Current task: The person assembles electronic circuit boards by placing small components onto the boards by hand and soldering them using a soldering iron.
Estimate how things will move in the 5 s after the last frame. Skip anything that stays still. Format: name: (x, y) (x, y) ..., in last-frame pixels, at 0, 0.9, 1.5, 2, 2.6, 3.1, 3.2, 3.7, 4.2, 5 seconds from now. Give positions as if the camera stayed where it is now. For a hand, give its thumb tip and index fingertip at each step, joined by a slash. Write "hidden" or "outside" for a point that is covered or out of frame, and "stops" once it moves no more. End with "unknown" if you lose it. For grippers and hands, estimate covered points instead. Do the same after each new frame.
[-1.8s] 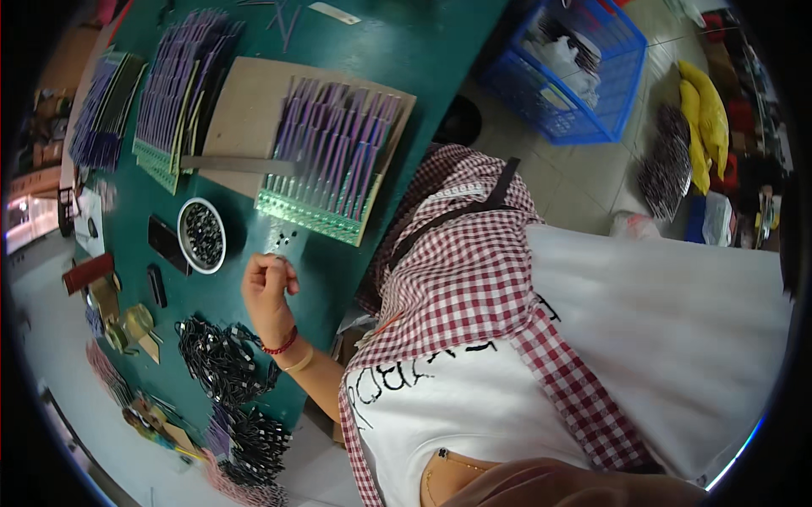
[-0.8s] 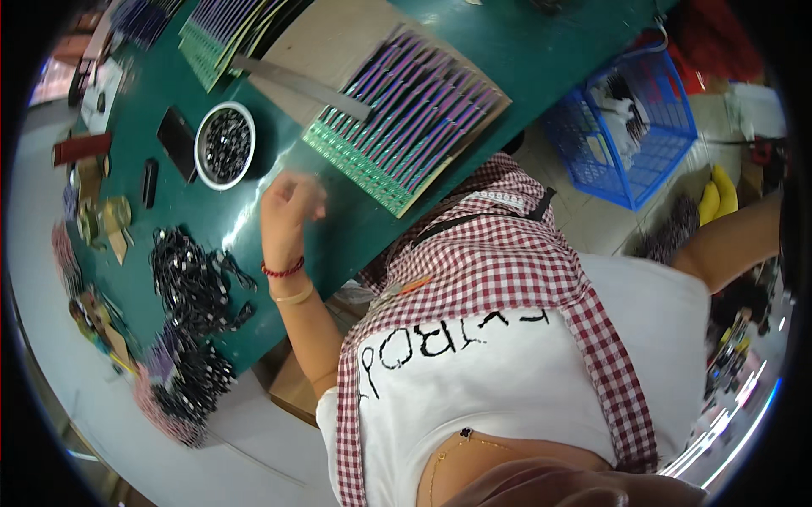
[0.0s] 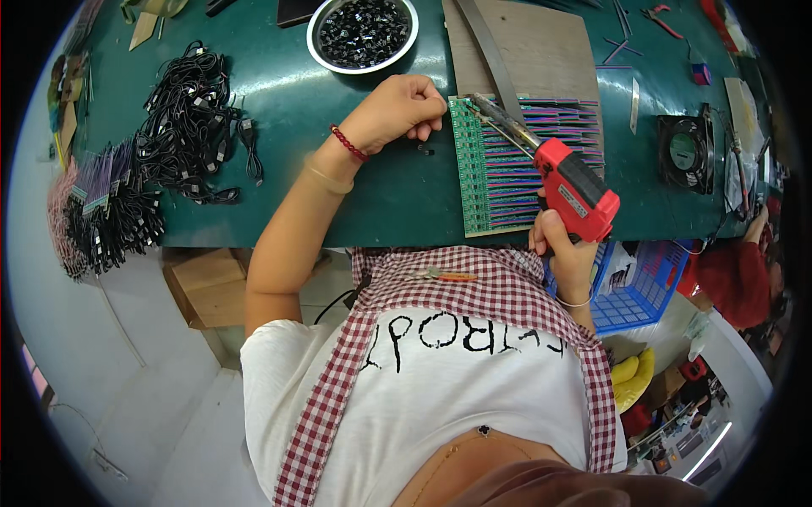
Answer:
red soldering gun: (567, 181) (569, 203) (564, 199) (575, 193) (581, 193) (579, 192) (591, 193) (595, 201) (580, 197) (543, 183)
right hand: (542, 212)/(541, 194) (538, 232)/(544, 225) (534, 225)/(539, 222) (551, 219)/(547, 201) (553, 219)/(550, 200) (551, 217)/(549, 200) (560, 217)/(557, 197) (567, 224)/(563, 200) (553, 224)/(552, 214) (507, 232)/(521, 205)

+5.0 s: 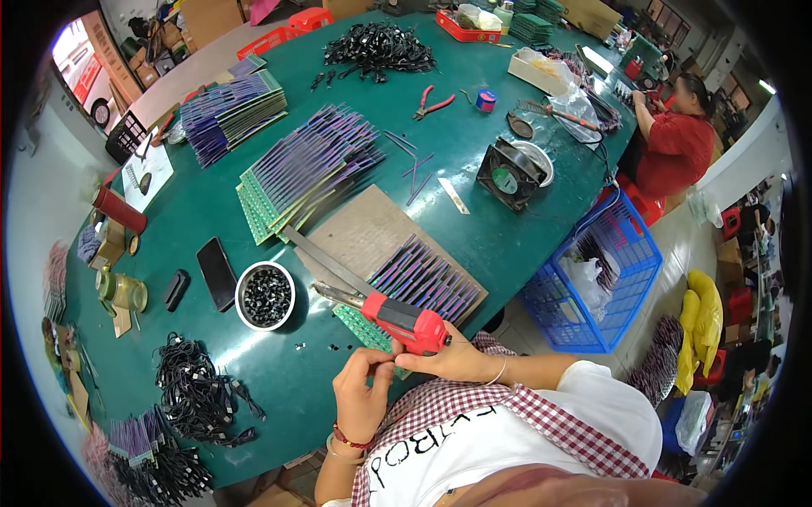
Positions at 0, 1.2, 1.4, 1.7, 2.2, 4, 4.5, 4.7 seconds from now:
red soldering gun: (398, 318) (446, 278) (449, 286) (446, 299) (440, 303) (456, 290) (424, 299) (413, 308)
left hand: (389, 365)/(388, 359) (345, 331)/(348, 336) (343, 323)/(346, 329) (346, 318)/(348, 326) unknown
right hand: (399, 362)/(399, 341) (444, 307)/(435, 294) (448, 313)/(440, 303) (447, 328)/(440, 318) (442, 330)/(442, 332) (451, 321)/(443, 307) (416, 347)/(410, 324) (402, 354)/(396, 336)

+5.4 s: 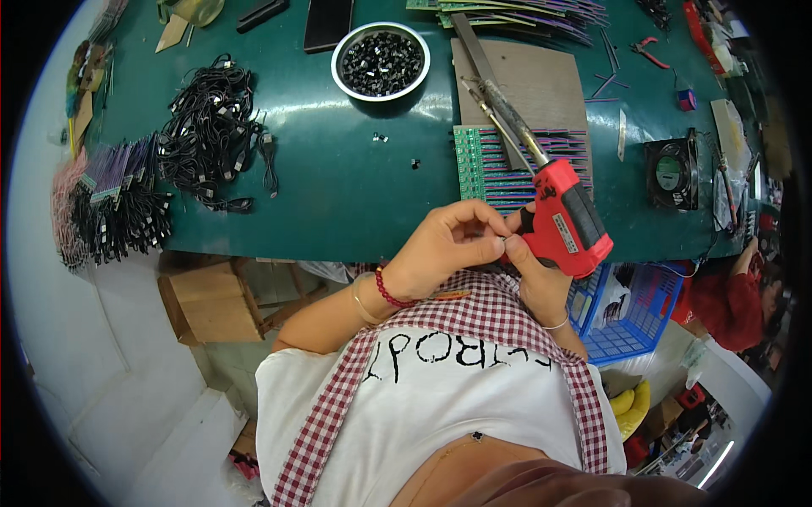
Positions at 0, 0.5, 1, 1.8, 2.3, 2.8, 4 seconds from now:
red soldering gun: (563, 209) (559, 208) (586, 208) (557, 227) (556, 230) (556, 234) (580, 235)
left hand: (497, 241)/(499, 233) (493, 238)/(493, 225) (458, 174)/(455, 182) (454, 152)/(445, 158) stops
right hand: (509, 238)/(522, 208) (509, 235)/(516, 224) (545, 232)/(553, 204) (533, 250)/(531, 254) (535, 250)/(533, 240) (527, 259)/(527, 259) (552, 255)/(551, 232)

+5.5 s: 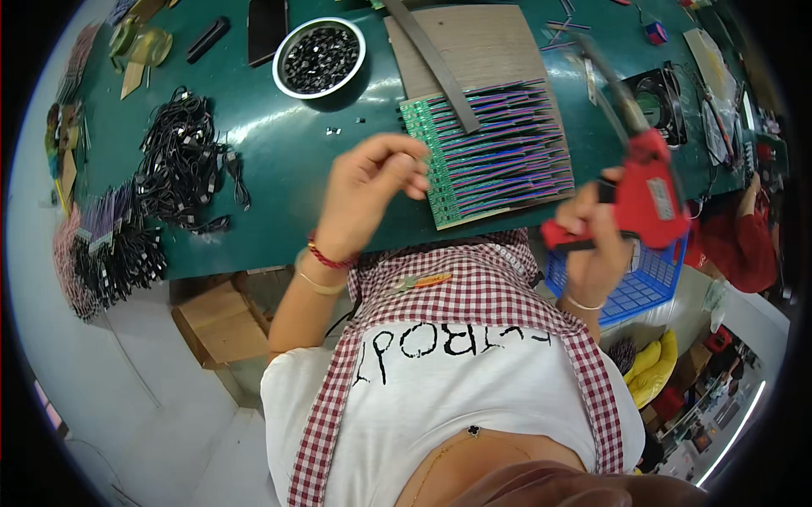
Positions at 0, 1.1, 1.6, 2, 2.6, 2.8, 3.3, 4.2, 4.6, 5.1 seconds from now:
red soldering gun: (648, 184) (548, 184) (540, 198) (539, 203) (538, 206) (555, 203) (553, 203) (533, 170) (514, 182) (543, 188)
left hand: (414, 158)/(422, 151) (412, 139)/(406, 148) (409, 141)/(402, 148) unknown
right hand: (604, 203)/(606, 167) (521, 213)/(524, 202) (517, 227)/(519, 213) (510, 237)/(514, 224) (509, 235)/(511, 236) (523, 229)/(524, 218) (524, 228)/(522, 205) (478, 214)/(491, 173) (476, 222)/(482, 201) (513, 221)/(514, 196)

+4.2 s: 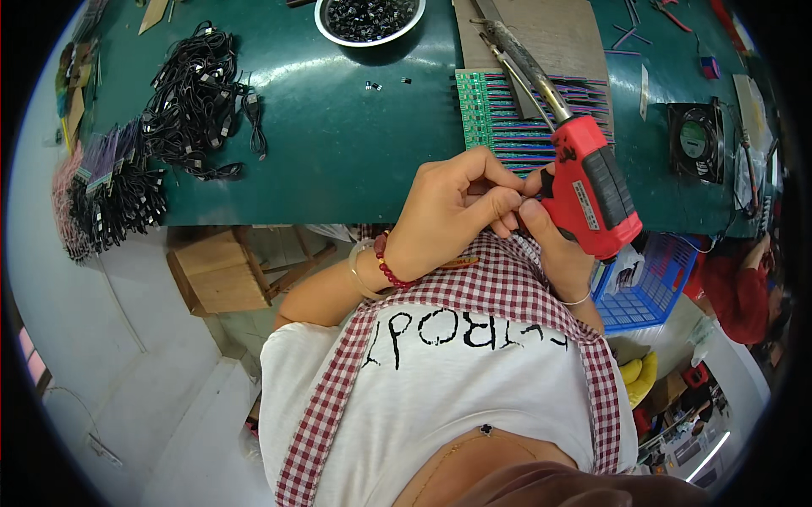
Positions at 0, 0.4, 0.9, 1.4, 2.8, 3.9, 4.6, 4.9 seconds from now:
red soldering gun: (587, 175) (561, 180) (586, 193) (576, 213) (589, 218) (624, 207) (582, 173) (552, 173)
small black connector: (407, 81) (407, 81) (407, 81) (407, 81) (407, 81) hidden (518, 199) (503, 201)
left hand: (513, 195)/(511, 190) (503, 202)/(500, 190) (458, 121)/(450, 130) (461, 119)/(449, 125) (462, 119)/(449, 123) (413, 78)/(399, 76) (510, 199)/(514, 193) (490, 195)/(486, 195)
right hand: (523, 206)/(544, 167) (514, 212)/(524, 191) (551, 219)/(554, 193) (548, 236)/(554, 215) (550, 238)/(550, 240) (591, 223)/(592, 194) (523, 203)/(534, 177) (510, 203)/(518, 190)

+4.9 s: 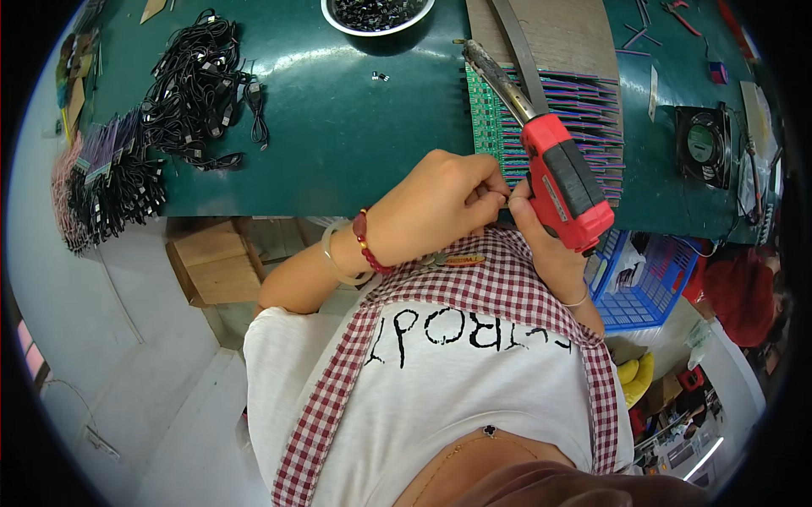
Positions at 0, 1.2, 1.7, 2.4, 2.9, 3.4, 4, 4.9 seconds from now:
red soldering gun: (560, 171) (580, 224) (582, 224) (611, 224) (628, 215) (600, 178) (589, 193) (578, 228)
small black connector: (509, 198) (471, 123) (472, 124) hidden hidden hidden hidden hidden
small black connector: (383, 77) (383, 77) (383, 77) (383, 77) (448, 131) (529, 214) (501, 171) (471, 132)
left hand: (496, 192)/(492, 191) (466, 126)/(460, 134) (467, 126)/(460, 134) (462, 122)/(448, 126) (411, 87)/(398, 82) (522, 212)/(523, 197) (477, 171)/(474, 175) (469, 134)/(459, 140)
right hand: (516, 200)/(524, 187) (551, 246)/(548, 247) (552, 243)/(550, 248) (582, 243)/(581, 210) (597, 237)/(594, 199) (534, 209)/(551, 178) (542, 218)/(549, 189) (543, 252)/(549, 238)

